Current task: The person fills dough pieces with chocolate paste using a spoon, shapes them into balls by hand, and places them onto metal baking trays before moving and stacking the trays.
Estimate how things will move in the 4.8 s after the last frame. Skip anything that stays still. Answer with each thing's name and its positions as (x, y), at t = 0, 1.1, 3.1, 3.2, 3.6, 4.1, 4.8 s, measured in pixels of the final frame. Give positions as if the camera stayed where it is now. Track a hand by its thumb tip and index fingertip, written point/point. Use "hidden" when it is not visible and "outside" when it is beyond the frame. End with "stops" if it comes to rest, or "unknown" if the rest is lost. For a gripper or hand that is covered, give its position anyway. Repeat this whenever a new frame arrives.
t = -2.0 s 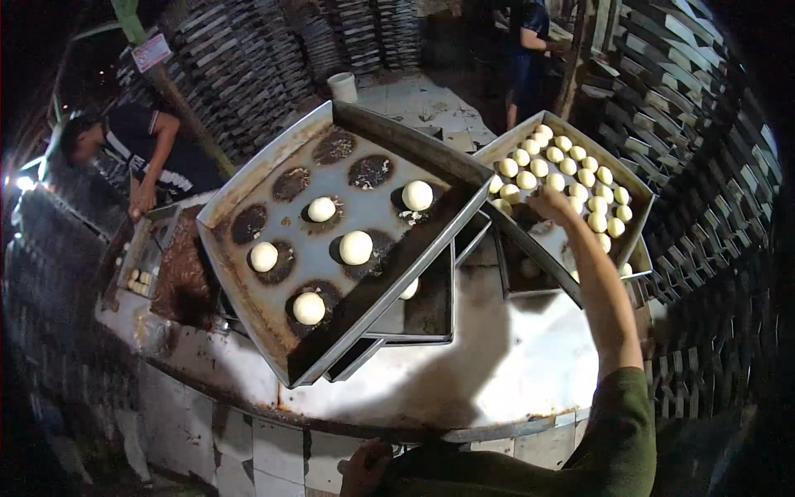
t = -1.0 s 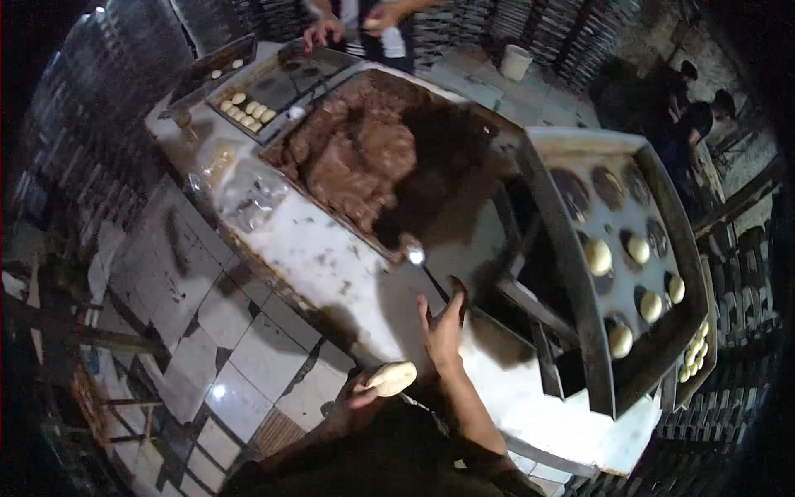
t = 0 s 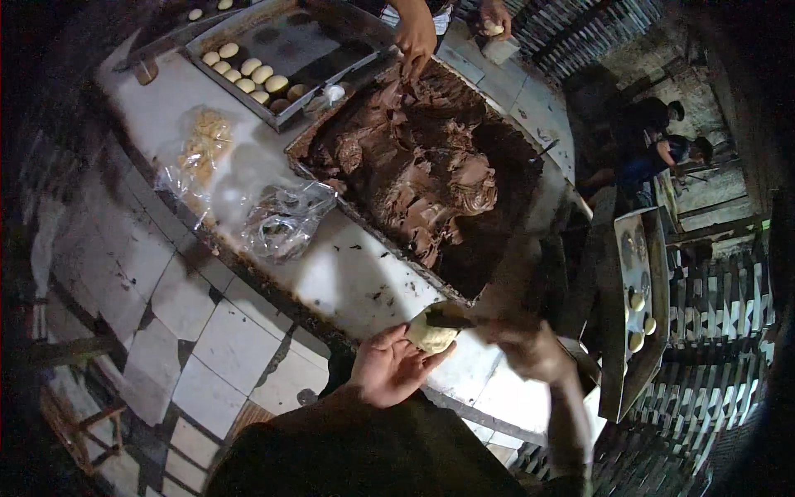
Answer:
metal spoon: (457, 321) (483, 311) stops
pale dough ball: (430, 332) (501, 429) (659, 410) (697, 333) (653, 290) stops
pale dough ball: hidden hidden hidden hidden hidden (638, 366) (459, 438)
left hand: (400, 318)/(432, 313) (504, 430)/(507, 412) (529, 443)/(523, 428) (526, 442)/(521, 426) (503, 447)/(500, 422) (532, 462)/(541, 437) (436, 431)/(466, 424)
right hand: (498, 343)/(480, 326) (517, 446)/(521, 436) (658, 402)/(657, 390) (697, 339)/(697, 328) (700, 306)/(690, 299) (636, 370)/(641, 368) (489, 370)/(490, 359)

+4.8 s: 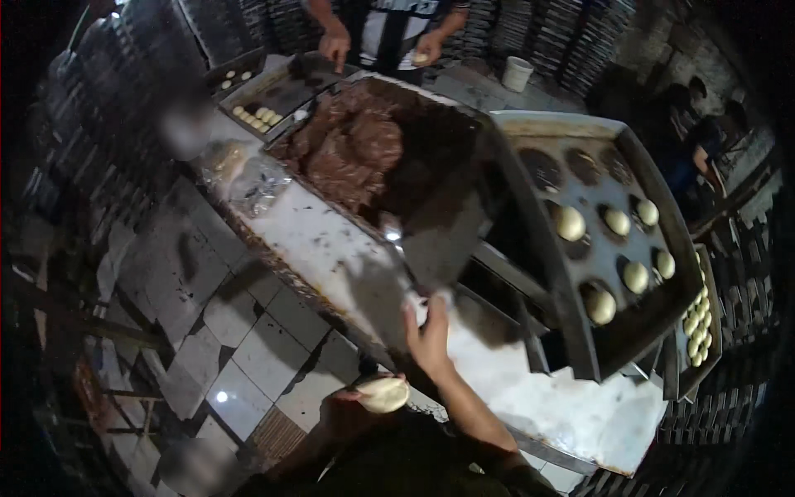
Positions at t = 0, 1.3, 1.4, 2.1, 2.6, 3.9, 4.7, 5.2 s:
metal spoon: (397, 244) (416, 241) (416, 243) (407, 237) stops
pale dough ball: (384, 394) (338, 246) (342, 253) (489, 398) (563, 440) hidden (601, 150) (548, 167)
left hand: (354, 373)/(394, 378) (311, 243)/(332, 223) (319, 250)/(336, 227) (486, 402)/(499, 376) (569, 420)/(573, 416) (491, 450)/(489, 403) (486, 421)/(500, 394) (484, 415)/(490, 390)
right hand: (410, 306)/(416, 299) (421, 266)/(423, 247) (421, 266)/(423, 248) (500, 419)/(506, 400) (573, 455)/(584, 443) (589, 418)/(593, 408) (603, 142)/(596, 140) (578, 134)/(579, 134)

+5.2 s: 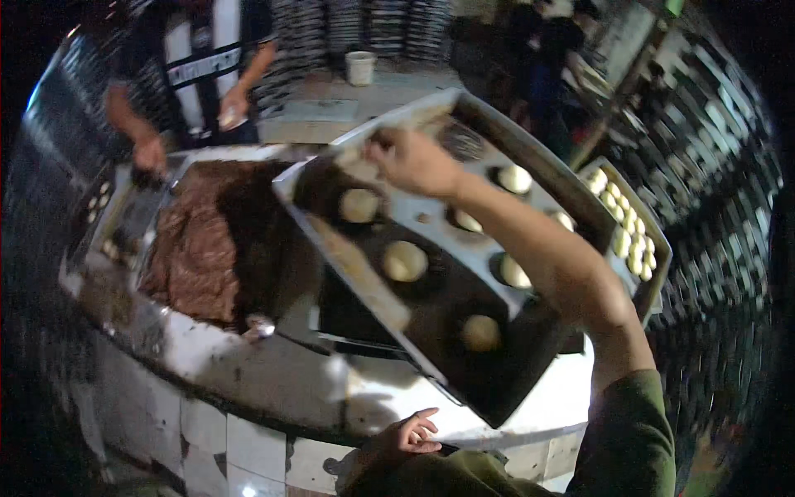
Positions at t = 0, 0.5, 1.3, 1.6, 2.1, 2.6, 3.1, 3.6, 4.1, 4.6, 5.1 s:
metal spoon: (272, 332) (272, 332) (272, 332) (273, 328) (269, 338) (265, 349) (264, 333) stops
pale dough ball: hidden (611, 305) (408, 460) (278, 422) (283, 390) (239, 358) (230, 415) (443, 440) (439, 362) (430, 262) (417, 160)
left hand: (433, 440)/(429, 411) (484, 466)/(483, 444) (409, 463)/(415, 451) (289, 423)/(276, 404) (293, 391)/(288, 372) (254, 361)/(254, 356) (235, 418)/(240, 399) (440, 442)/(442, 426) (535, 387)/(529, 357) (466, 436)/(458, 424) (460, 433)/(454, 403)
right hand: (367, 148)/(373, 142) (610, 291)/(609, 286) (387, 428)/(384, 415) (287, 338)/(290, 319) (287, 342)/(260, 312) (299, 372)/(284, 350) (269, 368)/(274, 370) (455, 442)/(451, 427) (546, 359)/(542, 355) (516, 407)/(520, 392) (413, 152)/(422, 152)

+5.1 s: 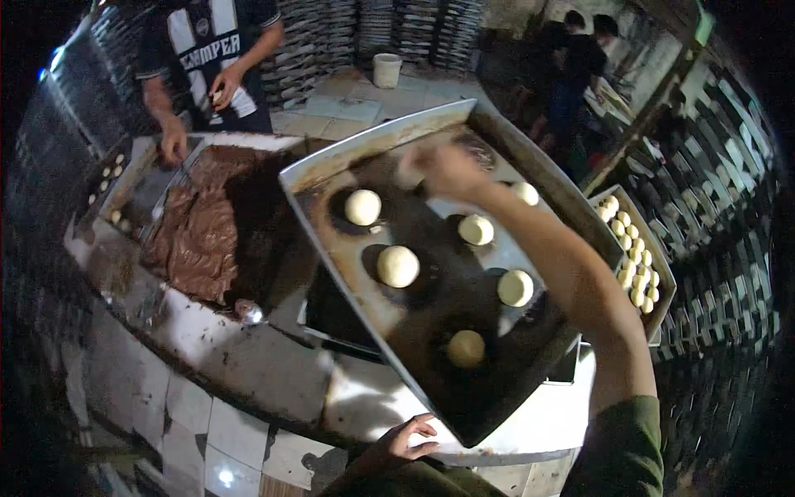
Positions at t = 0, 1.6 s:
metal spoon: (262, 319) (227, 345)
pale dough ball: (411, 168) (326, 180)
left hand: (435, 446)/(432, 415) (293, 406)/(285, 384)
right hand: (409, 160)/(419, 160) (266, 361)/(249, 337)

